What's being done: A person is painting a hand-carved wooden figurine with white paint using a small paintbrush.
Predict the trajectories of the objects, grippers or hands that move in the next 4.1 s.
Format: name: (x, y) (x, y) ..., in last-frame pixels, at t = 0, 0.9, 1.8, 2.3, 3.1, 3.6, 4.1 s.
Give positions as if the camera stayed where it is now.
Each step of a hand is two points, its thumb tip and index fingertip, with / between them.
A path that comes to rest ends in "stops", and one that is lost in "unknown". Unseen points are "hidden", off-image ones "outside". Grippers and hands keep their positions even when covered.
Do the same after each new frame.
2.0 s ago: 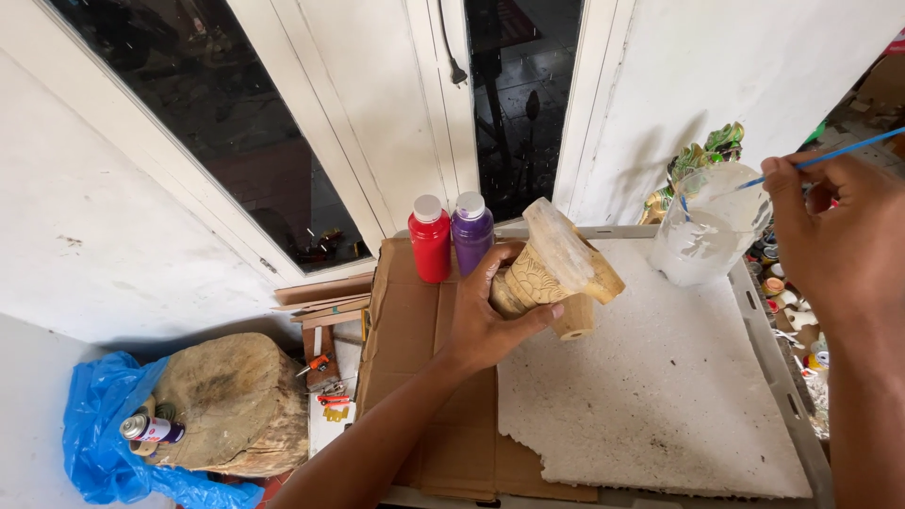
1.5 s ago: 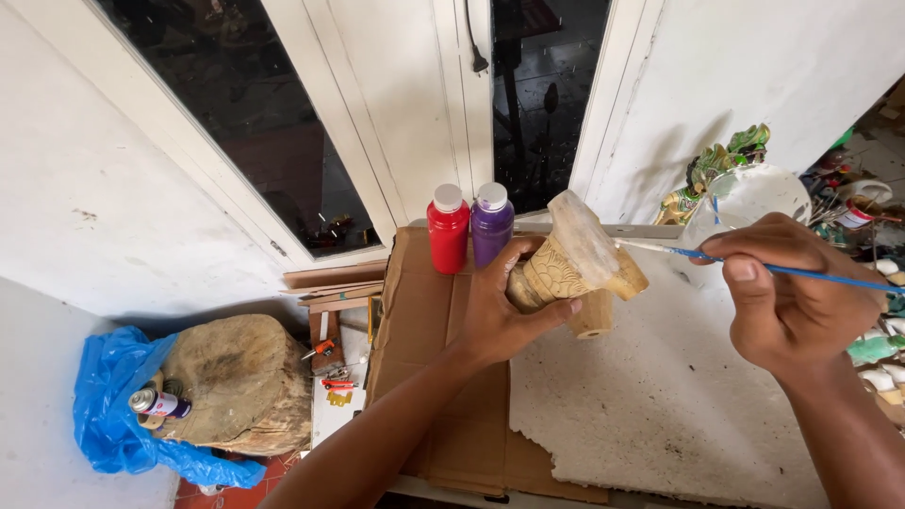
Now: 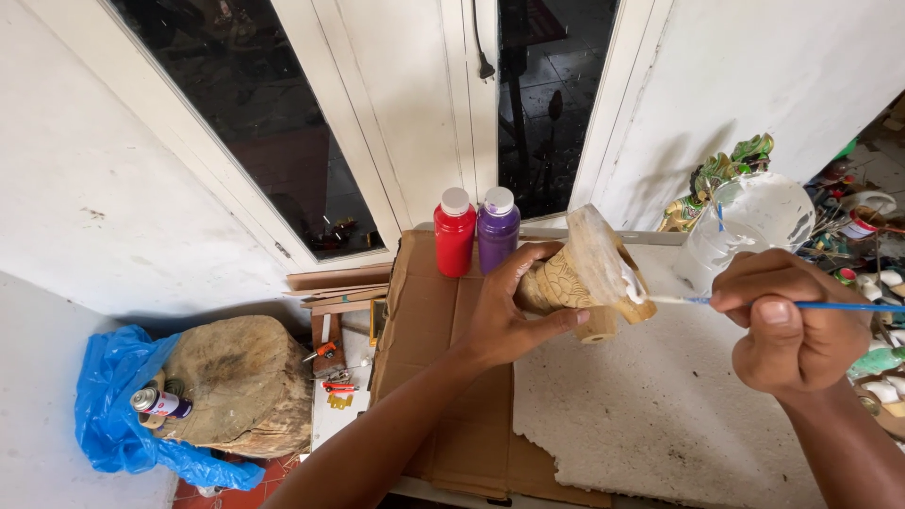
carved wooden figurine: (577, 269) (578, 265) (574, 262) (581, 270) (588, 282) stops
small blue paintbrush: (771, 304) (746, 316) (758, 313) (732, 302) (754, 279) stops
right hand: (771, 297)/(726, 292) (698, 311)/(680, 306) (714, 300)/(699, 307) (692, 290)/(666, 281) (706, 277)/(704, 307) (699, 276)/(692, 298) (692, 274)/(680, 289)

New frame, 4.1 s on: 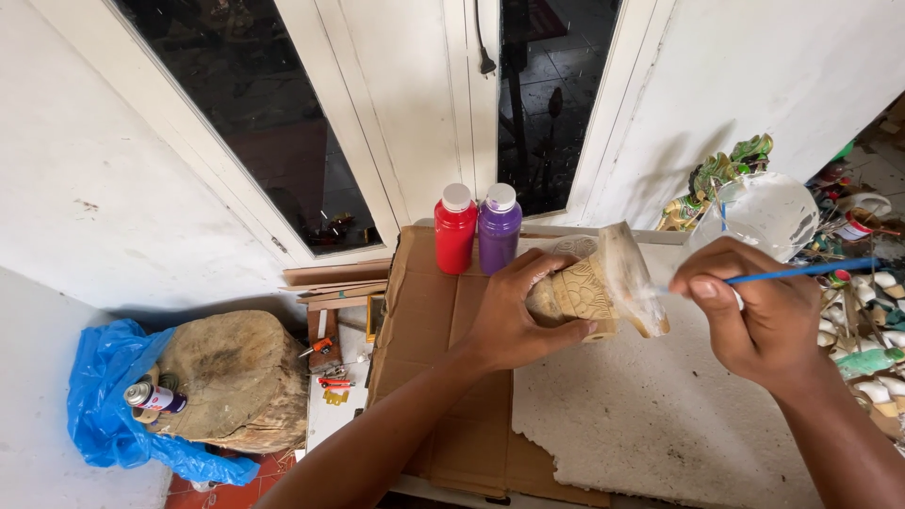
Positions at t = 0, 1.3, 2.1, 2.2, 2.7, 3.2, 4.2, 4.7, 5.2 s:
carved wooden figurine: (594, 284) (589, 278) (583, 266) (584, 267) (581, 263) stops
small blue paintbrush: (756, 277) (758, 287) (756, 305) (750, 304) (776, 281) (787, 272) (780, 287) (778, 282) (808, 284)
left hand: (591, 326)/(578, 265) (588, 318)/(572, 262) (585, 307)/(564, 258) (586, 308)/(564, 258) (586, 306)/(565, 254) (586, 304)/(566, 252) (587, 305)/(567, 254) (587, 306)/(568, 255) (587, 303)/(565, 247)
right hand: (698, 274)/(684, 289) (711, 278)/(692, 296) (700, 292)/(677, 296) (702, 296)/(685, 307) (745, 267)/(723, 301) (733, 263)/(702, 283) (733, 283)/(715, 308) (742, 267)/(700, 274) (787, 278)/(731, 267)

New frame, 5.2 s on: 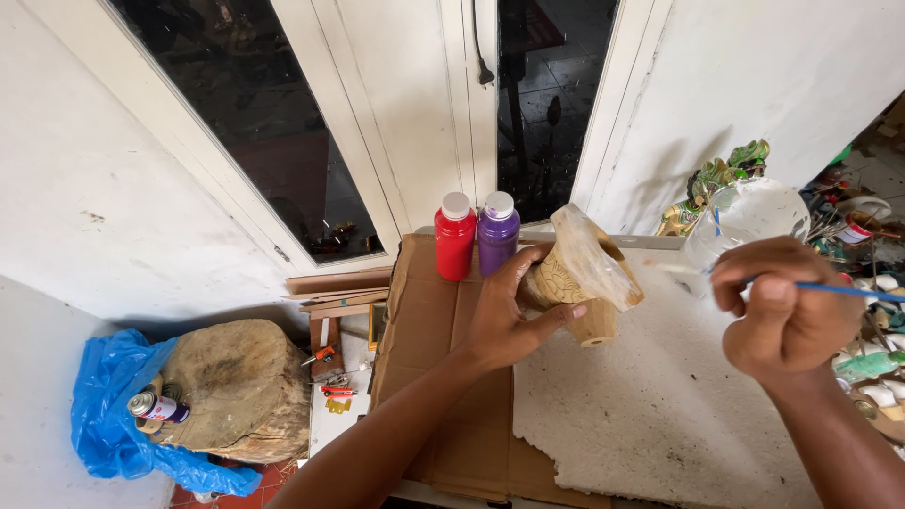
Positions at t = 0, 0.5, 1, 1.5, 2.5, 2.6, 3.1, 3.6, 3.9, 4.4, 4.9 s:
carved wooden figurine: (573, 269) (567, 264) (566, 262) (562, 259) (550, 249) (553, 250) (549, 249) (546, 248) stops
small blue paintbrush: (795, 286) (815, 190) (798, 202) (786, 208) (743, 298) (734, 291) (695, 310) (672, 324) (656, 331) (650, 333) (643, 326)
left hand: (583, 308)/(561, 252) (580, 303)/(559, 254) (577, 303)/(556, 257) (572, 300)/(550, 257) (559, 287)/(524, 239) (560, 289)/(526, 240) (559, 285)/(521, 240) (558, 284)/(522, 244) (555, 282)/(521, 242) stops
right hand: (775, 280)/(722, 270) (786, 196)/(785, 213) (777, 203)/(796, 231) (764, 210)/(791, 243) (722, 286)/(694, 273) (712, 283)/(685, 264) (673, 303)/(653, 287) (646, 319)/(633, 295) (634, 322)/(626, 305) (626, 317)/(620, 305) (621, 314)/(616, 301)

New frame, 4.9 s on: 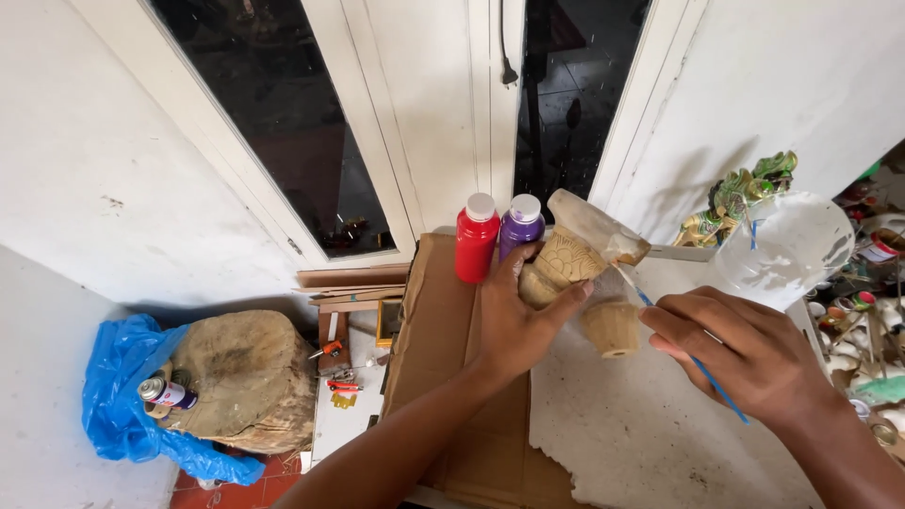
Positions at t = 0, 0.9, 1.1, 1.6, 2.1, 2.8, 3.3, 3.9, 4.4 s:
small blue paintbrush: (682, 342) (717, 319) (719, 322) (720, 333) (739, 336) (712, 347) (690, 341) (683, 342) (701, 337)
right hand: (657, 328)/(654, 315) (691, 312)/(679, 289) (692, 310)/(676, 293) (694, 321)/(680, 303) (717, 322)/(695, 308) (688, 338)/(670, 316) (674, 330)/(659, 312) (666, 337)/(651, 310) (686, 325)/(665, 306)

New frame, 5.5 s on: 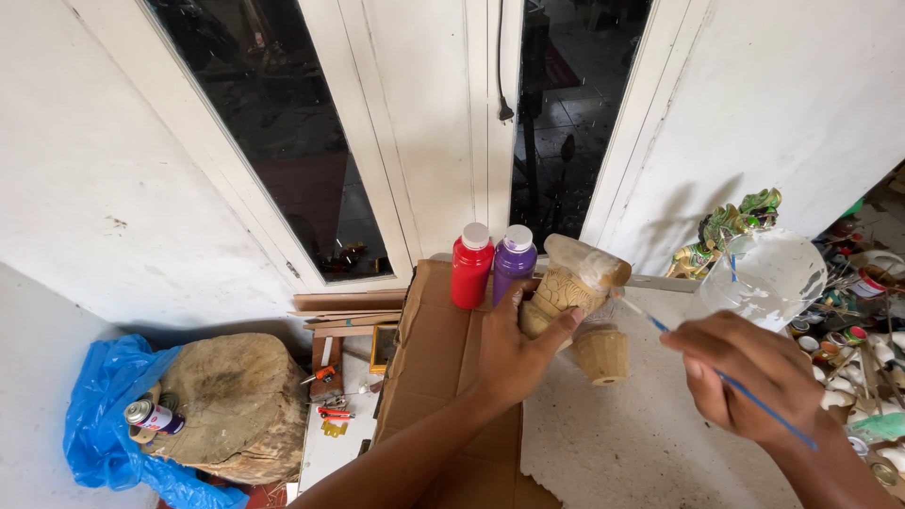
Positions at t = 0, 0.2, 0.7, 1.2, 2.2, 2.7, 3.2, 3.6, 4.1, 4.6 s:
carved wooden figurine: (571, 288) (576, 290) (581, 297) (591, 303) (592, 299) (593, 297) (588, 295) stops
small blue paintbrush: (714, 370) (697, 358) (722, 353) (753, 327) (783, 334) (777, 329) (787, 334) (761, 340) (733, 366) (706, 379)
left hand: (578, 314)/(554, 289) (584, 320)/(553, 287) (591, 331)/(557, 290) (597, 341)/(569, 288) (595, 336)/(569, 276) (594, 336)/(568, 276) (591, 332)/(566, 274) stops
right hand: (693, 351)/(668, 338) (679, 349)/(656, 325) (694, 339)/(675, 330) (724, 313)/(699, 320) (757, 325)/(730, 335) (764, 317)/(726, 306) (778, 318)/(735, 326) (738, 325)/(701, 317) (706, 354)/(672, 332) (678, 364)/(659, 337)

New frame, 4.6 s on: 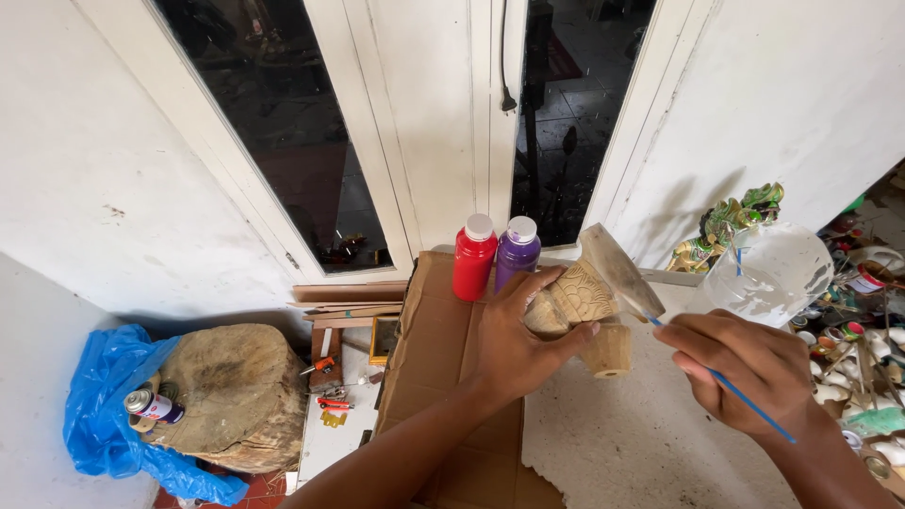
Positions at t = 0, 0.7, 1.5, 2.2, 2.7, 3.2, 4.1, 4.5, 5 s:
carved wooden figurine: (588, 288) (590, 293) (601, 302) (603, 303) (595, 294) (593, 291) stops
small blue paintbrush: (710, 372) (704, 369) (745, 352) (776, 337) (779, 366) (784, 351) (825, 242) (846, 246) (740, 354)
left hand: (594, 325)/(564, 269) (595, 328)/(565, 270) (600, 340)/(578, 280) (601, 341)/(581, 280) (593, 331)/(571, 272) (595, 327)/(567, 270) (595, 328)/(568, 279) stops
right hand: (682, 356)/(662, 330) (676, 356)/(669, 346) (716, 345)/(702, 343) (747, 316)/(711, 296) (743, 358)/(716, 338) (765, 348)/(739, 349) (834, 236)/(816, 238) outside/(879, 255) (727, 356)/(711, 328)

